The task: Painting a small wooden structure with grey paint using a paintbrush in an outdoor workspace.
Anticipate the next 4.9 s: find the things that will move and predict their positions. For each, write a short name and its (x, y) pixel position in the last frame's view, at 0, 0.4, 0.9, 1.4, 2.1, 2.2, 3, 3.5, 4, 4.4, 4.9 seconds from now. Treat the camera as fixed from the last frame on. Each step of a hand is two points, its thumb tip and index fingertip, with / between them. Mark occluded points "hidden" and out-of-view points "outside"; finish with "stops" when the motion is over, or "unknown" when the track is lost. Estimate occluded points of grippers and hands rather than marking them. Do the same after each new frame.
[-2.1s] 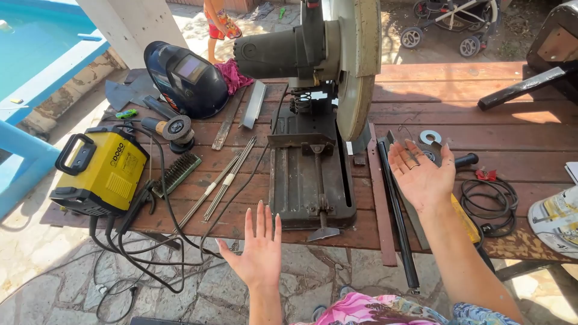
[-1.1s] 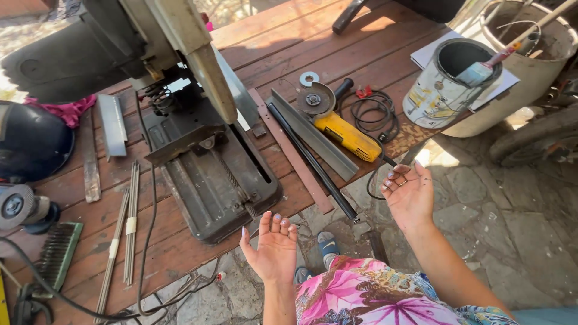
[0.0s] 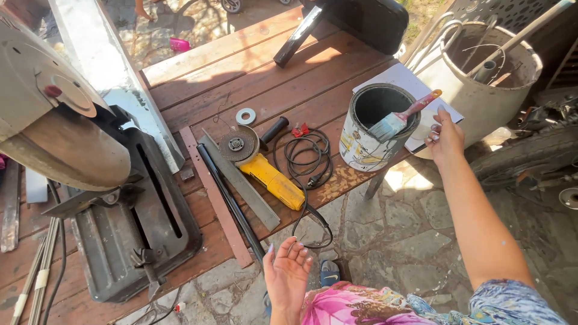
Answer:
paint can with wire handle: (377, 127) (377, 127) (377, 127) (377, 127) (378, 124) (381, 122) (395, 135) (404, 133) (409, 135) (402, 137) (409, 136)
paintbrush with red and orange handle: (406, 115) (408, 111) (451, 114) (514, 93) (505, 88) (506, 85) (513, 78) (431, 116) (412, 134) (443, 115) (485, 112)
left hand: (273, 247)/(294, 239) (278, 243)/(298, 236) (305, 228)/(323, 226) (352, 173)/(348, 169) (356, 142)/(345, 140) (357, 132)/(344, 134) (391, 153)/(356, 140) (396, 149)/(365, 130) (405, 154)/(377, 133) (389, 155)/(367, 133) (396, 150)/(370, 125)
right hand: (441, 106)/(433, 116) (426, 95)/(425, 94) (494, 101)/(489, 108) (553, 91)/(534, 93) (530, 79)/(521, 82) (533, 76)/(523, 79) (548, 83)/(539, 82) (426, 124)/(423, 122) (404, 144)/(399, 142) (441, 122)/(434, 123) (516, 116)/(496, 118)

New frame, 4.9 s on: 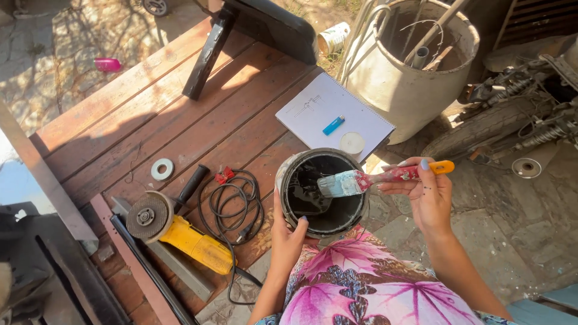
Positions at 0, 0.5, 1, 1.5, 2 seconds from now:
paint can with wire handle: (321, 191) (397, 213) (492, 248) outside outside
paintbrush with red and orange handle: (381, 177) (457, 228) (557, 258) outside outside
left hand: (304, 218)/(275, 187) (371, 222)/(366, 180) (474, 247)/(460, 205) outside outside
right hand: (423, 164)/(404, 165) (504, 240)/(468, 232) outside/(556, 253) outside outside

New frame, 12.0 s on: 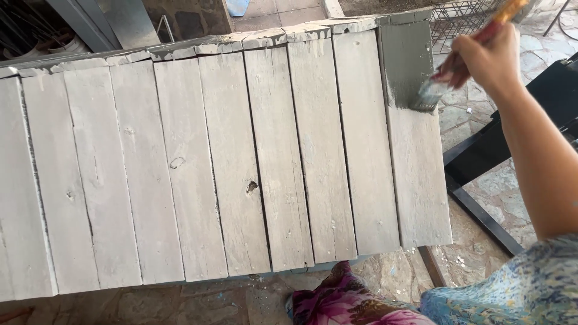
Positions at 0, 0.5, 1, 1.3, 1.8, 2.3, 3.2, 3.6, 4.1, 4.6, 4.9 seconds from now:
paint can with wire handle: hidden hidden hidden (175, 132) (280, 88) (282, 92) stops
paintbrush with red and orange handle: (462, 61) (443, 23) (434, 24) (440, 19) (438, 32) (468, 122) (430, 139) (425, 32) (439, 165) (485, 87) (322, 69)
right hand: (459, 42)/(454, 56) (495, 1)/(486, 15) outside/(433, 15) (440, 13)/(430, 34) (431, 25)/(430, 45) (467, 111)/(462, 135) (421, 125)/(425, 147) (418, 24)/(416, 41) (432, 154)/(430, 174) (552, 79)/(518, 87) (292, 92)/(295, 85)

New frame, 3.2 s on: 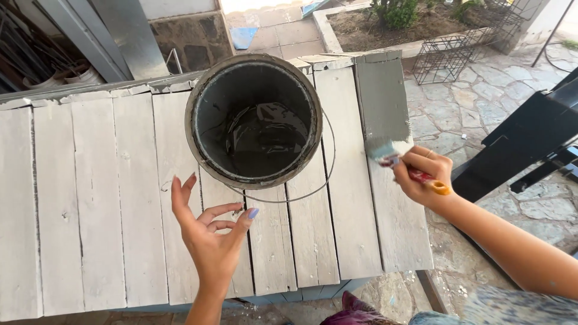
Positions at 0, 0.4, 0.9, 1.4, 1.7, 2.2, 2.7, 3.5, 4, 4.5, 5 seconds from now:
paintbrush with red and orange handle: (406, 169) (398, 71) (418, 194) (446, 123) (285, 110) (258, 126) (282, 104) (342, 69) (444, 46) (483, 118) (460, 121)
left hand: (255, 211)/(177, 177) (255, 232)/(184, 200) (231, 292)/(177, 277) (245, 293)/(204, 273) (244, 311)/(207, 292) (238, 319)/(203, 301) (238, 301)/(204, 276) (245, 300)/(214, 274) (269, 297)/(242, 266) (361, 262)/(338, 246) (396, 241)/(367, 231)
right hand: (397, 156)/(403, 176) (392, 64)/(390, 79) (410, 183)/(410, 202) (501, 117)/(476, 123) (260, 129)/(262, 123) (263, 133)/(255, 130) (286, 106)/(272, 104) (353, 49)/(343, 46) (495, 33)/(451, 49) (516, 117)/(501, 117) (482, 119)/(469, 117)

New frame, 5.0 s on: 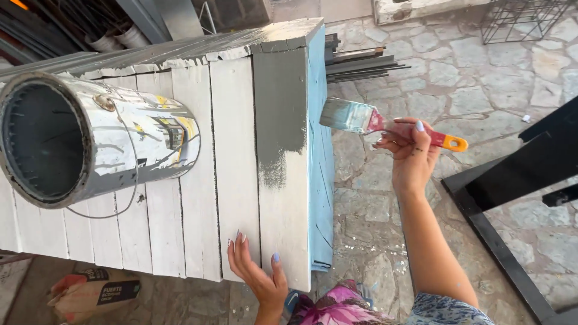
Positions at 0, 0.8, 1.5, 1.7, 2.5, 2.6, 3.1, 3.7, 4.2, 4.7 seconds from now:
paintbrush with red and orange handle: (390, 127) (363, 112) (375, 135) (364, 109) (367, 161) (375, 154) (373, 190) (387, 159) (355, 155) (355, 172)
left hand: (273, 255)/(246, 239) (278, 256)/(245, 240) (279, 256)/(245, 240) (279, 256)/(245, 240) (284, 259)/(248, 241) stops
right hand: (417, 128)/(403, 123) (383, 113)/(379, 111) (393, 141)/(387, 138) (382, 117)/(377, 115) (384, 161)/(377, 159) (393, 158)/(387, 156) (394, 195)/(384, 191) (396, 175)/(389, 165) (362, 170)/(361, 155) (362, 186)/(359, 172)

